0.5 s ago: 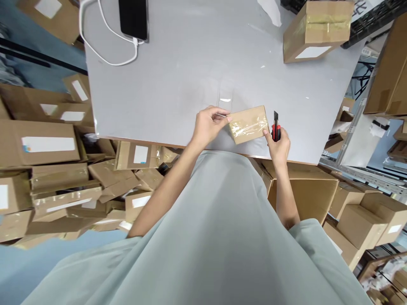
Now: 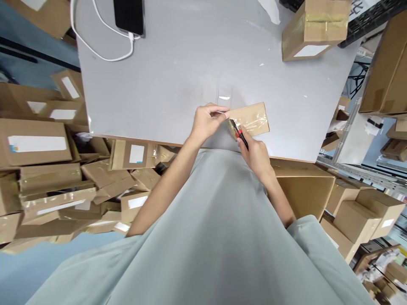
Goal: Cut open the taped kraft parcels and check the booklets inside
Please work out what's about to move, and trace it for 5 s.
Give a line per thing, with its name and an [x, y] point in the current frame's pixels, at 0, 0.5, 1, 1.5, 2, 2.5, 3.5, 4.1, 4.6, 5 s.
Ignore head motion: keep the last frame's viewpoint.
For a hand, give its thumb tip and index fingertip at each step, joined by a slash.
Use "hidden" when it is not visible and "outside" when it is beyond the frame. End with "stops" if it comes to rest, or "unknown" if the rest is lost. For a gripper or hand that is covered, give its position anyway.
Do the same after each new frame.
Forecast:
red and black utility knife: [240, 136] [238, 134] [236, 135] [236, 142] [240, 150] [273, 132] [267, 133] [267, 127] [267, 132] [269, 139]
left hand: [231, 114]/[230, 111] [230, 115]/[230, 112] [230, 116]/[230, 114] [229, 118]/[230, 117] [227, 114]/[229, 112] [264, 135]/[264, 122] [262, 136]/[263, 125] stops
right hand: [240, 140]/[240, 125] [237, 138]/[239, 125] [237, 135]/[236, 125] [241, 150]/[240, 141] [245, 157]/[245, 145] [272, 135]/[273, 124] [269, 137]/[269, 131] [267, 131]/[270, 120] [268, 137]/[268, 129] [269, 141]/[270, 132]

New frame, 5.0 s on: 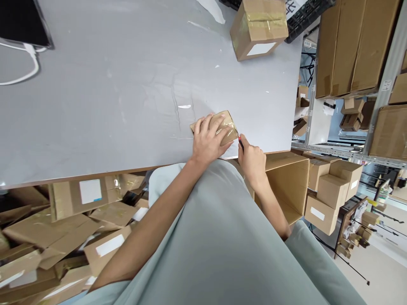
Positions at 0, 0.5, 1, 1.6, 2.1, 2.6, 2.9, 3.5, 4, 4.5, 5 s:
small taped kraft box: [216, 128] [215, 128] [215, 131] [217, 134] [216, 132] [216, 133] [217, 134] [216, 134] [216, 134] [207, 136] [187, 139]
red and black utility knife: [240, 141] [237, 133] [237, 136] [239, 145] [241, 144] [236, 140] [239, 148] [240, 129] [244, 137] [246, 139] [228, 142]
left hand: [235, 140]/[233, 131] [232, 138]/[232, 128] [233, 140]/[233, 130] [232, 145]/[232, 135] [232, 146]/[232, 134] [232, 144]/[233, 133] [232, 146]/[232, 135] [232, 146]/[232, 134] [230, 146]/[230, 133] [218, 150]/[213, 126] [178, 158]/[143, 123]
right hand: [240, 144]/[240, 134] [236, 136]/[237, 127] [238, 140]/[238, 135] [241, 151]/[241, 144] [241, 146]/[239, 140] [238, 148]/[238, 139] [240, 155]/[240, 147] [237, 134]/[236, 137] [235, 130]/[234, 134] [238, 125]/[235, 133] [215, 138]/[220, 138]

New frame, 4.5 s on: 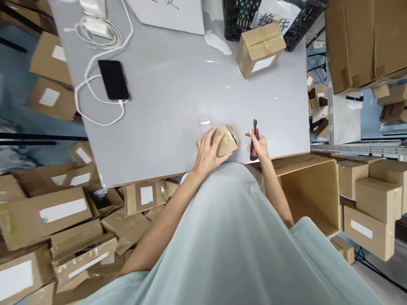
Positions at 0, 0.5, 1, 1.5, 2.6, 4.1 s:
small taped kraft box: [219, 141] [205, 146] [219, 141] stops
red and black utility knife: [254, 141] [238, 145] [248, 139] [215, 145] [216, 144] [244, 141]
left hand: [230, 153]/[224, 132] [200, 162]/[175, 137] [214, 157]/[200, 134] [212, 156]/[206, 140] [210, 155]/[207, 140] [206, 155]/[198, 140]
right hand: [246, 129]/[245, 137] [227, 143]/[233, 143] [240, 136]/[244, 140] [211, 147]/[219, 145] [218, 146]/[222, 146] [231, 140]/[238, 142]

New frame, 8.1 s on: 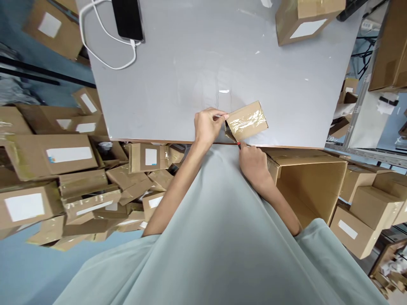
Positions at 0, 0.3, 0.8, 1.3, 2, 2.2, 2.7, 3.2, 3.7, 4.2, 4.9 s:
small taped kraft box: [246, 122] [245, 120] [223, 118] [224, 115] [222, 116] [222, 116] [219, 110] [221, 115] [205, 122] [235, 112] [234, 111]
red and black utility knife: [239, 145] [282, 125] [255, 129] [249, 116] [239, 117] [240, 119] [250, 141] [266, 119] [274, 110] stops
left hand: [227, 115]/[229, 115] [233, 126]/[222, 108] [217, 114]/[210, 98] [238, 113]/[240, 102] [238, 112]/[243, 104] [237, 112]/[244, 104] [234, 109]/[237, 97] [219, 118]/[199, 95] [182, 122]/[178, 112] [213, 109]/[212, 104] [226, 124]/[227, 110]
right hand: [243, 153]/[242, 151] [272, 121]/[271, 126] [245, 123]/[245, 130] [247, 124]/[248, 116] [244, 131]/[252, 119] [246, 133]/[253, 124] [255, 152]/[255, 149] [262, 126]/[268, 121] [230, 113]/[228, 118] [255, 117]/[256, 112] [250, 112]/[251, 105]

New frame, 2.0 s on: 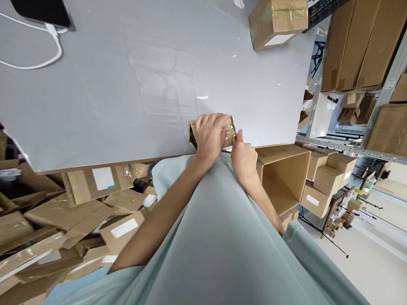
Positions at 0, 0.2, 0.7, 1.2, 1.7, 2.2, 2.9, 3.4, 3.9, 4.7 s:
small taped kraft box: [213, 131] [213, 132] [212, 127] [217, 133] [194, 137] [223, 122] [225, 123] [223, 125] [223, 131] [223, 130]
red and black utility knife: [236, 136] [237, 137] [247, 156] [252, 129] [267, 127] stops
left hand: [229, 127]/[232, 117] [228, 127]/[233, 118] [225, 124]/[226, 111] [212, 135]/[185, 112] [167, 143]/[155, 129] [195, 120]/[191, 113] [213, 136]/[213, 122] [221, 134]/[209, 113] [204, 151]/[202, 148] [217, 133]/[218, 126]
right hand: [236, 144]/[241, 130] [238, 145]/[241, 134] [247, 161]/[245, 157] [246, 132]/[250, 125] [215, 124]/[212, 127] [241, 126]/[240, 120] [237, 123]/[236, 114] [234, 120]/[230, 116] [239, 115]/[237, 113] [247, 118]/[244, 107]

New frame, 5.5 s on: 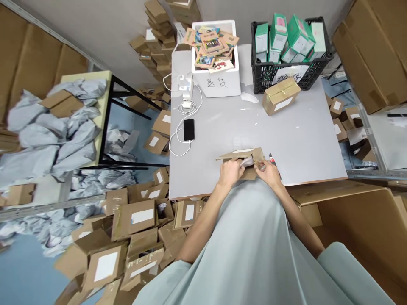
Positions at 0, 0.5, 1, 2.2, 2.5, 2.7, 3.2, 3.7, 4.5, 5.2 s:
small taped kraft box: [243, 163] [247, 155] [234, 152] stops
pink booklet in white foam wrap: [244, 160] [233, 165] [238, 162] [250, 161] [259, 157] [260, 157] [246, 169] [225, 161] [218, 169] [216, 168]
left hand: [241, 166]/[242, 164] [225, 167]/[226, 167] [230, 168]/[234, 165] [240, 166]/[243, 164] [225, 161]/[222, 153] [243, 169]/[240, 157] [235, 171]/[237, 172] [225, 185]/[226, 177] [211, 181]/[221, 172] [190, 166]/[194, 158]
right hand: [256, 166]/[258, 164] [259, 160]/[259, 159] [245, 165]/[245, 163] [260, 160]/[257, 157] [265, 159]/[264, 157] [265, 160]/[265, 157] [254, 166]/[253, 164] [219, 175]/[226, 169] [221, 178]/[230, 168] [214, 167]/[219, 163]

